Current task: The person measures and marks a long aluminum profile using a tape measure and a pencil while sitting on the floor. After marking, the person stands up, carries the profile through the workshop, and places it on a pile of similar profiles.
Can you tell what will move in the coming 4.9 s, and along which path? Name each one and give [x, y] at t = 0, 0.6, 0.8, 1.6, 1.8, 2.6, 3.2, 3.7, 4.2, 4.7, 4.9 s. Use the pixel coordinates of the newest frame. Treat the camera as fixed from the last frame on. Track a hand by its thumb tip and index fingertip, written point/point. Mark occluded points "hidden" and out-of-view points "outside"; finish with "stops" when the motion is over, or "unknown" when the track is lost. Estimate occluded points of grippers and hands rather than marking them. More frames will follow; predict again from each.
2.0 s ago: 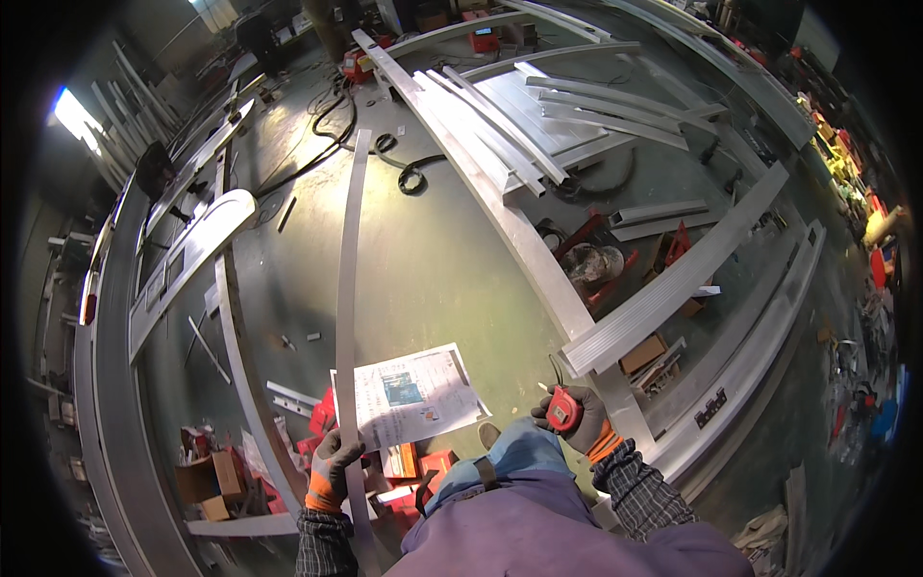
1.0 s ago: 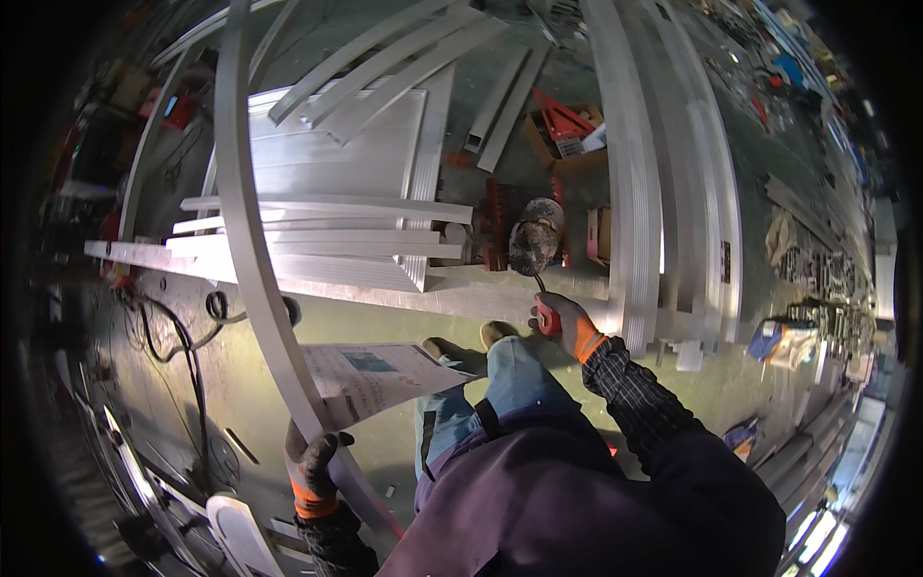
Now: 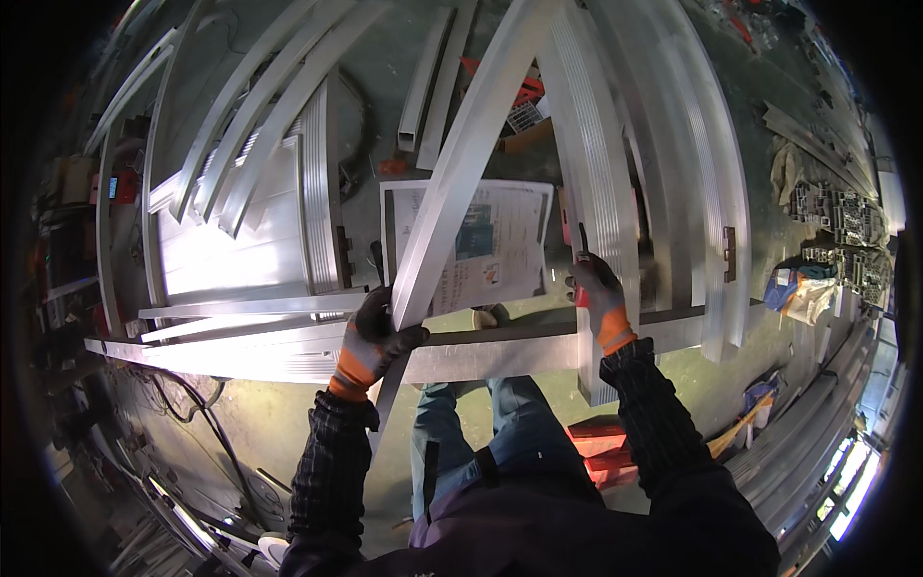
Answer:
long aluminum profile: [450, 188] [441, 204] [448, 203] [292, 213] [209, 236] [164, 264] [181, 270] [591, 451] [735, 453] [793, 439] [804, 428]
printed paper sheet: [469, 245] [457, 248] [461, 243] [314, 297] [253, 275] [236, 262] [246, 252] [246, 252] [246, 252] hidden hidden
red tape measure: [583, 288] [500, 249] [473, 262] [425, 308] [337, 316] [225, 289] [355, 426] hidden hidden hidden hidden
left hand: [424, 336]/[408, 294] [446, 284]/[430, 276] [445, 284]/[431, 274] [303, 367]/[283, 330] [230, 350]/[221, 326] [177, 348]/[173, 331] [233, 434]/[218, 408] [443, 529]/[425, 507] [658, 499]/[677, 472] [754, 473]/[769, 450] [772, 459]/[785, 437]
right hand: [579, 267]/[576, 256] [486, 255]/[497, 233] [464, 272]/[470, 250] [414, 318]/[417, 283] [334, 328]/[328, 293] [225, 304]/[227, 286] [350, 438]/[358, 428] [536, 540]/[534, 539] [556, 544]/[555, 538] [683, 516]/[683, 513] [787, 467]/[781, 459]

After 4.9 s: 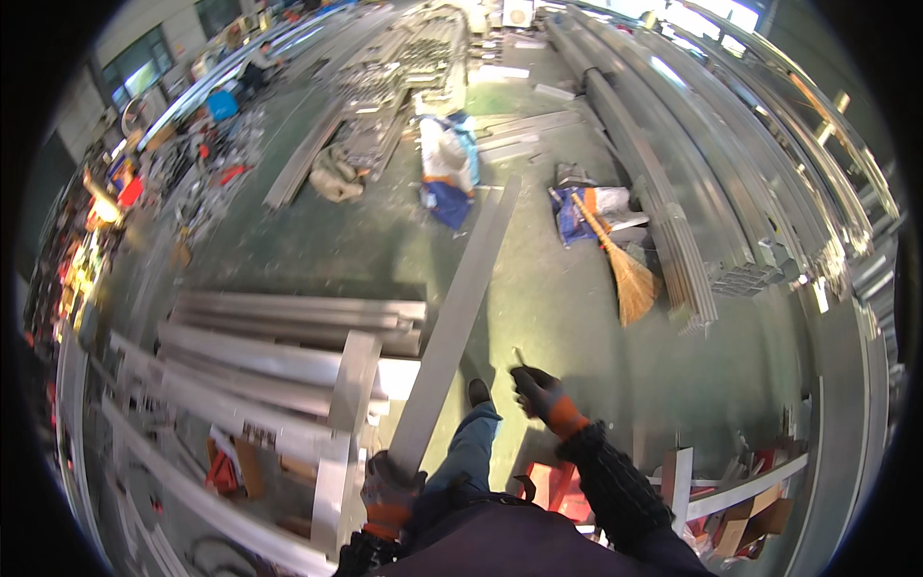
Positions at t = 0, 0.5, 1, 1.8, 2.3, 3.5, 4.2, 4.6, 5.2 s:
long aluminum profile: [450, 339] [452, 183] [397, 129] [272, 125] [211, 126] [237, 75] [268, 45] [301, 29] [325, 17]
red tape measure: hidden [472, 197] [420, 139] [284, 124] [218, 126] [231, 82] hidden hidden [352, 26]
left hand: [423, 477]/[386, 455] [428, 280]/[400, 265] [415, 190]/[395, 193] [288, 157]/[270, 164] [209, 146]/[201, 155] [212, 95]/[211, 97] [255, 54]/[252, 57] [286, 36]/[283, 39] [317, 21]/[315, 24]
right hand: [521, 376]/[513, 377] [461, 175]/[460, 189] [405, 132]/[408, 141] [274, 124]/[275, 130] [211, 124]/[210, 131] [232, 76]/[232, 82] [291, 79]/[293, 81] [312, 56]/[313, 58] [353, 26]/[353, 27]

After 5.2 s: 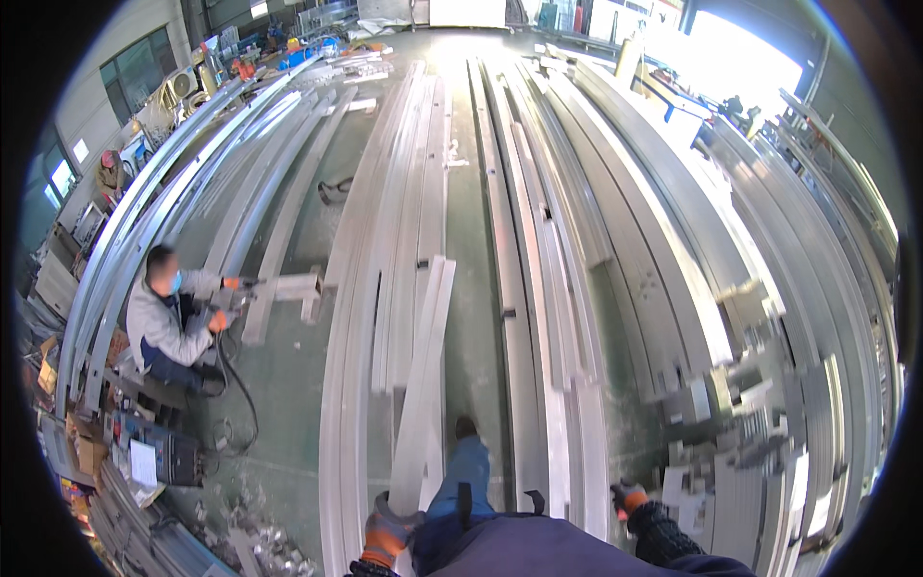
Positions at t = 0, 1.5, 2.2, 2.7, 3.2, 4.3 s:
long aluminum profile: [423, 382] [450, 59] [459, 33] [456, 27] [456, 23] [445, 11]
left hand: [428, 506]/[396, 484] [454, 66]/[438, 70] [465, 39]/[455, 42] [460, 29]/[452, 32] [462, 25]/[457, 27] [450, 12]/[445, 15]
right hand: [613, 488]/[613, 495] [522, 119]/[524, 124] [514, 54]/[514, 57] [500, 59]/[501, 63] [500, 37]/[500, 38] [479, 28]/[479, 30]

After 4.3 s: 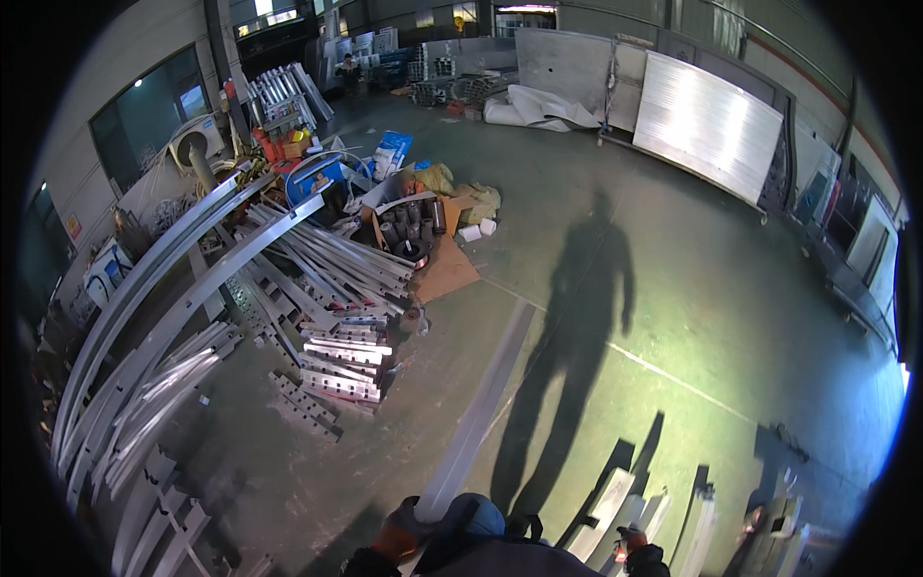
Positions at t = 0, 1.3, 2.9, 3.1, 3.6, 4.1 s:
long aluminum profile: [480, 411] [500, 145] [434, 93] [425, 89] [405, 81] [397, 74]
red tape measure: hidden hidden hidden hidden [425, 85] [398, 74]
left hand: [445, 525]/[420, 502] [515, 161]/[500, 168] [444, 96]/[438, 98] [433, 91]/[427, 95] [412, 83]/[406, 85] [393, 79]/[389, 80]
right hand: [615, 531]/[612, 531] [595, 176]/[595, 178] [490, 112]/[491, 115] [475, 110]/[476, 113] [421, 84]/[421, 86] [395, 73]/[395, 76]

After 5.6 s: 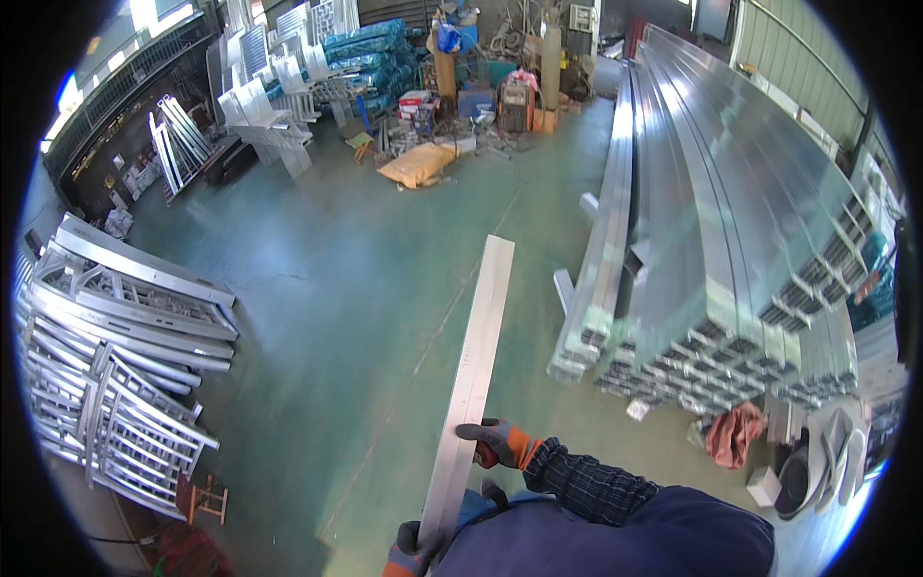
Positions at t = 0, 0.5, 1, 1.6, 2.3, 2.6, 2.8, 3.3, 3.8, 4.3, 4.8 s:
long aluminum profile: [473, 378] [456, 184] [491, 116] [533, 72] [572, 54] [573, 55] [584, 47] [608, 43] [598, 45] [603, 49] [603, 53]
red tape measure: [485, 453] [447, 216] [479, 126] [524, 78] [568, 58] [581, 32] [588, 19] hidden hidden hidden hidden
left hand: [438, 536]/[431, 526] [391, 262]/[395, 267] [436, 151]/[436, 154] [498, 83]/[493, 89] [555, 57]/[547, 59] [561, 58]/[555, 58] [572, 50]/[568, 51] [596, 46]/[592, 47] [593, 44]/[588, 45] [600, 49]/[596, 50] [605, 53]/[601, 55]
right hand: [460, 431]/[457, 437] [435, 197]/[434, 212] [473, 115]/[472, 126] [522, 71]/[521, 79] [565, 53]/[564, 59] [578, 35]/[579, 37] [584, 18]/[583, 17] [605, 17]/[604, 16] [615, 38]/[616, 40] [621, 55]/[622, 58] [625, 55]/[626, 57]

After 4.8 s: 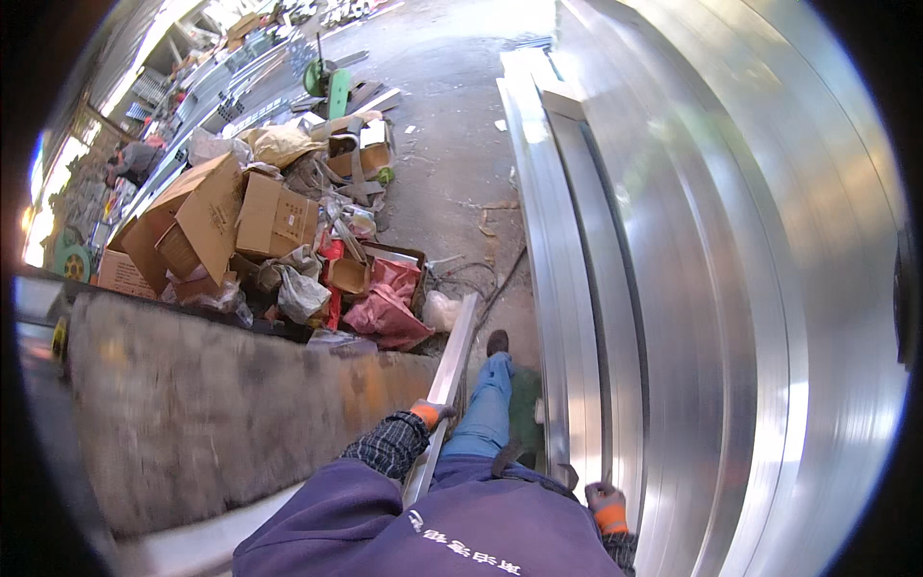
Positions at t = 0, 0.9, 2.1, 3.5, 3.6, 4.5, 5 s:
long aluminum profile: [444, 387] [399, 215] [382, 59] [360, 25] [359, 25] [343, 24] [355, 22]
left hand: [458, 412]/[439, 414] [400, 258]/[393, 267] [387, 65]/[376, 79] [378, 19]/[377, 25] [378, 18]/[378, 24] [360, 13]/[362, 22] [370, 13]/[372, 18]
right hand: [589, 489]/[591, 491] [514, 199]/[521, 206] [469, 53]/[470, 55] [424, 2]/[425, 3] [421, 0]/[422, 1] [373, 2]/[375, 3] [373, 3]/[375, 5]

